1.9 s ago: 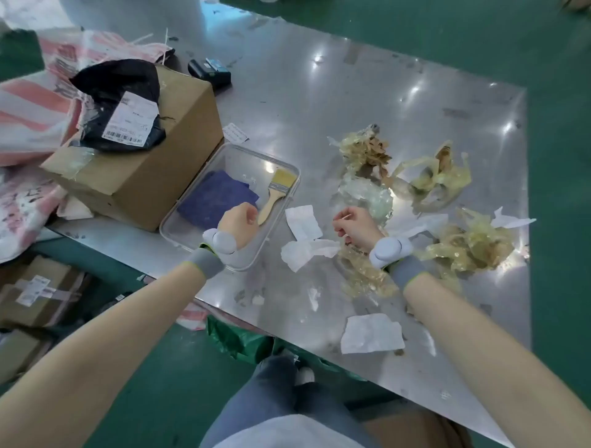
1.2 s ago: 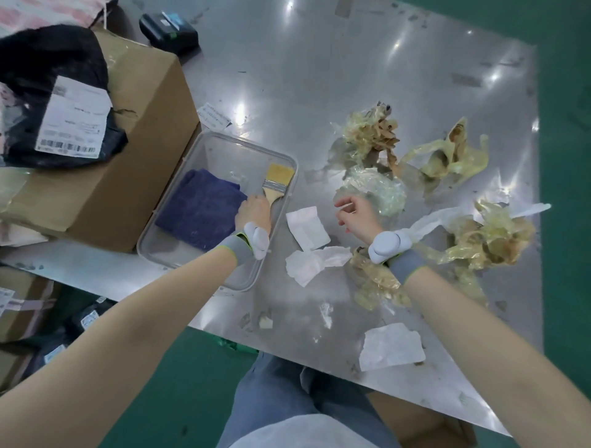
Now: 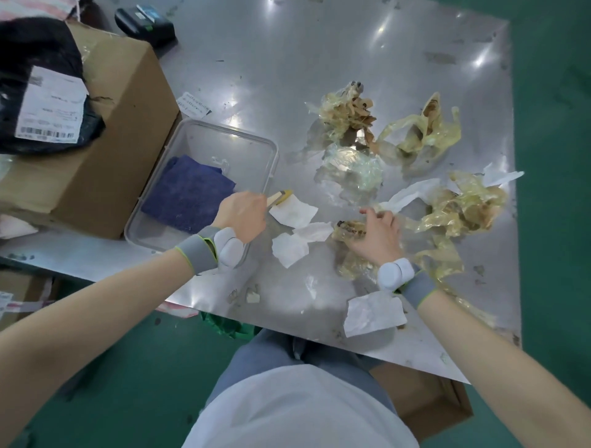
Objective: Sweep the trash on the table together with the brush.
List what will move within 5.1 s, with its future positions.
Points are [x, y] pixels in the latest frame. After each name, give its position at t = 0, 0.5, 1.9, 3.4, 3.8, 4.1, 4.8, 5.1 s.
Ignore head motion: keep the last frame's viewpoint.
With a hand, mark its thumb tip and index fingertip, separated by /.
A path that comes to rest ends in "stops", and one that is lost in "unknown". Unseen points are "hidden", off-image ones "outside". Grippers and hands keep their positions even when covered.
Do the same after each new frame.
wooden brush with yellow bristles: [278, 199] [308, 234] [292, 299] [321, 297] [317, 260] [330, 269] [358, 282] [340, 269]
bunch of white paper scraps and tape: [352, 246] [357, 249] [366, 260] [360, 254] [382, 223] [420, 241] [385, 255] [379, 245]
left hand: [256, 210]/[255, 210] [293, 231]/[286, 239] [266, 291]/[260, 306] [288, 290]/[285, 303] [301, 260]/[296, 268] [312, 264]/[306, 272] [325, 275]/[322, 288] [314, 266]/[313, 274]
right hand: [348, 240]/[363, 215] [363, 265]/[374, 227] [373, 275]/[365, 253] [376, 268]/[368, 251] [396, 242]/[403, 225] [424, 262]/[434, 250] [388, 271]/[403, 256] [371, 262]/[391, 242]

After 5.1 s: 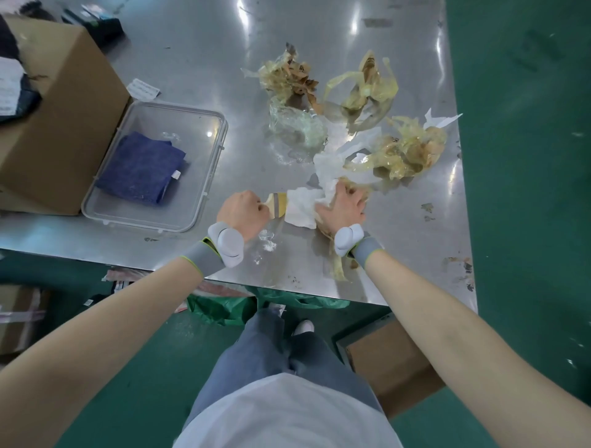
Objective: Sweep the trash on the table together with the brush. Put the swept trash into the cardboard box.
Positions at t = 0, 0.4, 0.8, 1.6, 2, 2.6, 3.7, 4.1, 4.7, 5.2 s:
wooden brush with yellow bristles: [274, 205] [283, 207] [303, 204] [367, 241] [438, 321] [444, 386] [387, 346] stops
bunch of white paper scraps and tape: [329, 196] [319, 201] [329, 193] [449, 262] [508, 375] [474, 432] [402, 369] [391, 364] [393, 362] [399, 362]
left hand: [254, 209]/[249, 212] [261, 211]/[257, 217] [279, 204]/[275, 211] [344, 235]/[340, 248] [415, 312]/[411, 315] [431, 381]/[421, 378] [376, 343]/[372, 344] [376, 342]/[371, 343] stops
right hand: [317, 208]/[336, 189] [300, 242]/[312, 195] [327, 209]/[328, 203] [438, 269]/[445, 274] [492, 375]/[502, 387] [473, 441]/[472, 441] [398, 377]/[408, 376] [391, 375]/[395, 378] [394, 382]/[391, 381] [396, 385]/[395, 380]

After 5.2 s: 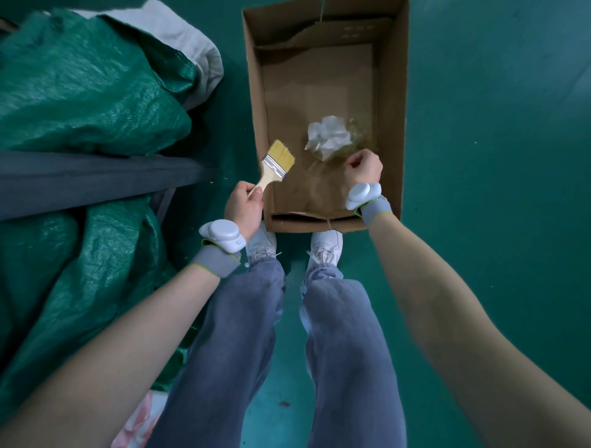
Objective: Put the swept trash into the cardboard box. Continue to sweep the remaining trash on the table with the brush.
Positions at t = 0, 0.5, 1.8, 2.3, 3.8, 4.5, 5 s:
wooden brush with yellow bristles: [273, 165] [246, 178] hidden hidden hidden hidden hidden
left hand: [255, 187]/[258, 193] [226, 223]/[229, 227] unknown
right hand: [357, 167]/[348, 165] [381, 193]/[376, 187] unknown

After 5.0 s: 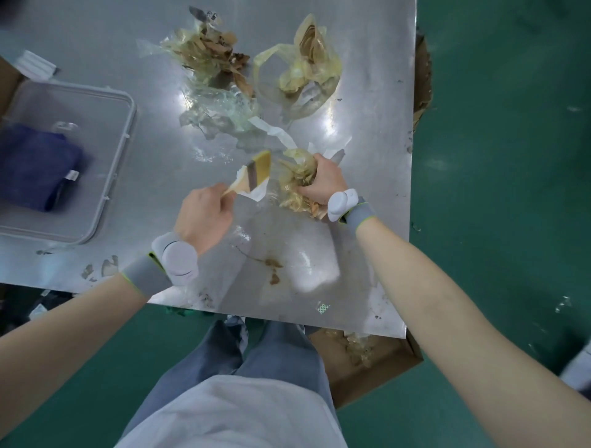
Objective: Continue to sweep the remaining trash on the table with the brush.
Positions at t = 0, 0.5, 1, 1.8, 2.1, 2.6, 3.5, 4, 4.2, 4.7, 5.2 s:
wooden brush with yellow bristles: [249, 176] [239, 187] [249, 178] [264, 165] [285, 138] [331, 141] [300, 145] [330, 135] [310, 156] [304, 162] [288, 168]
crumpled yellow tape with white strips: [302, 180] [301, 182] [294, 185] [294, 194] [290, 201] [314, 203] [326, 190] [328, 189] [326, 187] [324, 186] [318, 189]
left hand: [228, 191]/[223, 204] [228, 197]/[224, 212] [270, 188]/[262, 199] [245, 174]/[250, 185] [261, 138]/[257, 146] [309, 135]/[302, 137] [270, 143]/[261, 150] [306, 130]/[299, 137] [291, 152]/[286, 161] [289, 160]/[282, 170] [263, 167]/[254, 180]
right hand: [295, 186]/[307, 171] [289, 192]/[308, 173] [273, 205]/[311, 156] [282, 192]/[296, 180] [281, 203]/[294, 189] [305, 197]/[322, 186] [318, 183]/[338, 176] [317, 183]/[332, 172] [318, 184]/[335, 175] [317, 182]/[335, 171] [313, 178]/[334, 179]

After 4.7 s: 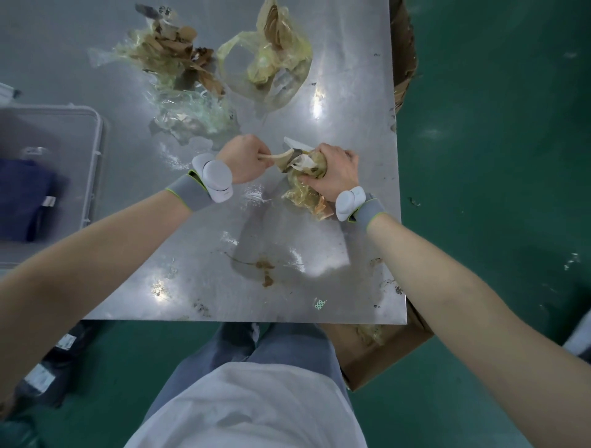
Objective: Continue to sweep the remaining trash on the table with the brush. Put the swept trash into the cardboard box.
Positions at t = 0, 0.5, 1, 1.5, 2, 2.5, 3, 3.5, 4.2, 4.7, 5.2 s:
wooden brush with yellow bristles: [282, 158] [264, 167] [265, 215] [359, 306] [409, 391] [385, 351] [362, 326] [357, 320] [360, 323] [365, 355] [351, 393]
crumpled yellow tape with white strips: [307, 179] [301, 183] [340, 239] [415, 359] [427, 425] [400, 387] [368, 345] [362, 333] [349, 336] stops
left hand: [265, 158]/[260, 169] [238, 170]/[231, 184] [243, 226]/[239, 236] [333, 307]/[331, 306] [388, 391]/[378, 386] [371, 353]/[361, 354] [352, 326]/[344, 327] [349, 319]/[342, 320] [350, 323]/[344, 324] [352, 356]/[344, 357] [324, 399]/[317, 397]
right hand: [299, 177]/[316, 162] [294, 173]/[316, 171] [336, 233]/[357, 238] [416, 358]/[431, 376] [437, 432]/[446, 441] [410, 389]/[411, 395] [375, 351]/[374, 356] [362, 340]/[366, 347] [361, 352]/[361, 353] [375, 396]/[371, 391] [390, 419]/[382, 412]

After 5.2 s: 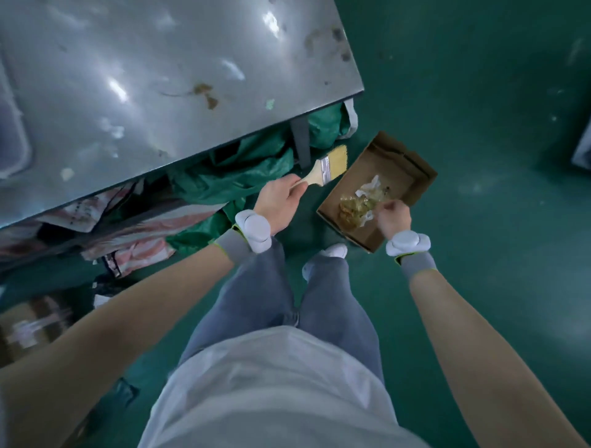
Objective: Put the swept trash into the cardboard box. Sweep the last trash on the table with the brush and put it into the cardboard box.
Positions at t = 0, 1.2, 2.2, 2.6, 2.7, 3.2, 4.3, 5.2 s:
wooden brush with yellow bristles: [325, 169] outside outside outside outside outside outside outside
left hand: [300, 182]/[298, 190] outside/[12, 96] outside outside outside outside outside outside
right hand: [383, 204]/[376, 207] [153, 58]/[153, 54] outside outside outside outside outside outside

